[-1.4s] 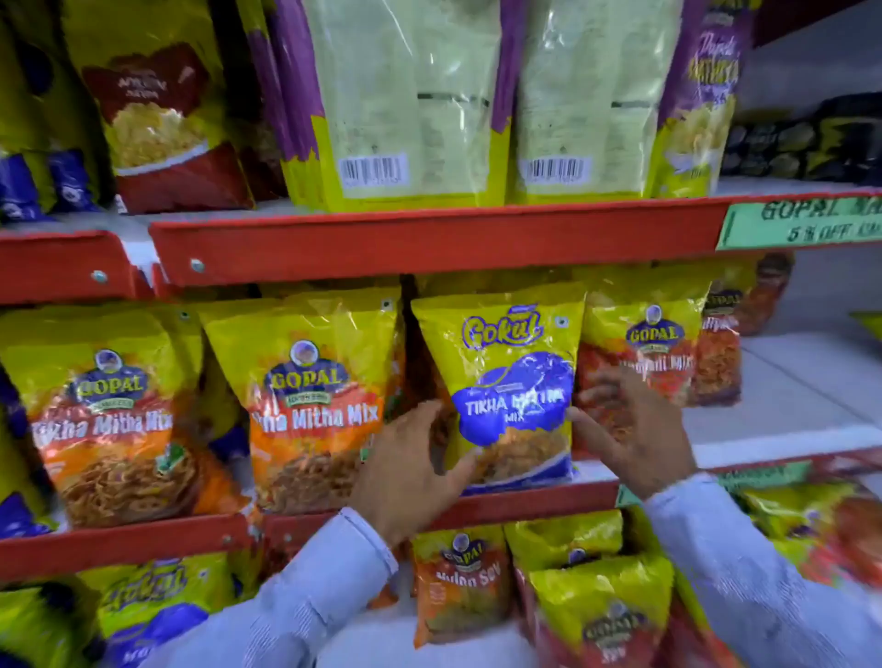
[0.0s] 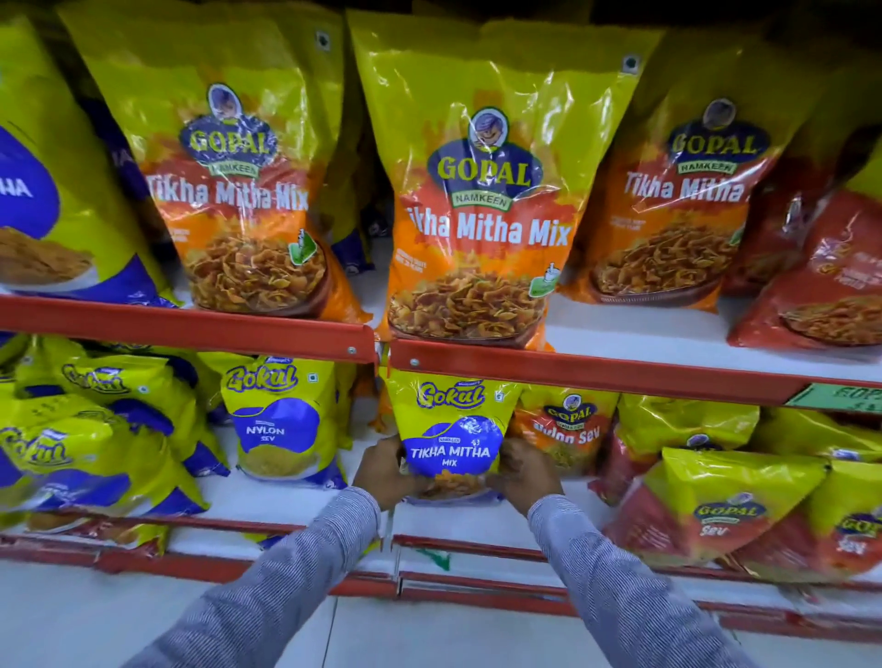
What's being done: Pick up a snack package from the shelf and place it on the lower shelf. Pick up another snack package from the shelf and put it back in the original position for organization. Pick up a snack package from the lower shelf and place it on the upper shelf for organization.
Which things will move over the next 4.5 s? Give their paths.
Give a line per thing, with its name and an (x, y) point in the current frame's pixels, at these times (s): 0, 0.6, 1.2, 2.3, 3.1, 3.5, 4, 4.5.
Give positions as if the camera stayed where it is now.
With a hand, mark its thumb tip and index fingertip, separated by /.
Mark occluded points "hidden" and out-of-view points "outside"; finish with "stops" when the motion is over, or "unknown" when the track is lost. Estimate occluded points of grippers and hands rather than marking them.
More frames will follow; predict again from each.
yellow and orange Gopal Tikha Mitha Mix packet: (232, 176) (232, 176) (221, 181) (752, 206) (755, 238) (725, 237) (737, 230) (737, 230)
left hand: (436, 485)/(424, 450) (274, 369)/(262, 349) (224, 296)/(193, 235) (687, 342)/(634, 265) (745, 137)/(792, 62) (723, 110)/(748, 44) (725, 223)/(750, 116) (431, 486)/(426, 471)
right hand: (478, 484)/(484, 448) (352, 354)/(346, 286) (271, 301)/(300, 223) (776, 352)/(786, 263) outside outside (798, 202)/outside (531, 478)/(523, 465)

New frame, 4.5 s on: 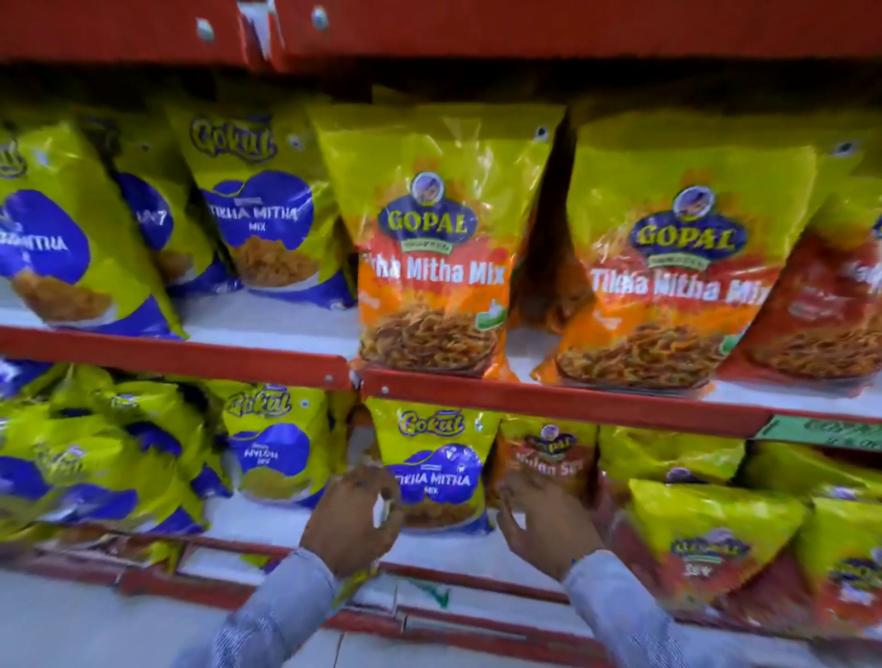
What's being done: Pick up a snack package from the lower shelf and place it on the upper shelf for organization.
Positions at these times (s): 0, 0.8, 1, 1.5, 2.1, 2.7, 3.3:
yellow and blue Gokul Tikha Mitha Mix packet: (434, 466) (420, 457) (394, 377) (184, 262) (214, 238) (217, 247) (205, 236)
left hand: (402, 512)/(399, 498) (388, 514)/(372, 460) (358, 467)/(351, 411) (163, 347)/(169, 300) (163, 252)/(149, 203) (160, 151)/(185, 119) (259, 266)/(250, 194)
right hand: (503, 509)/(497, 496) (442, 515)/(461, 461) (433, 468)/(447, 391) (237, 340)/(268, 260) (260, 260)/(285, 198) (267, 171)/(257, 115) (288, 250)/(289, 172)

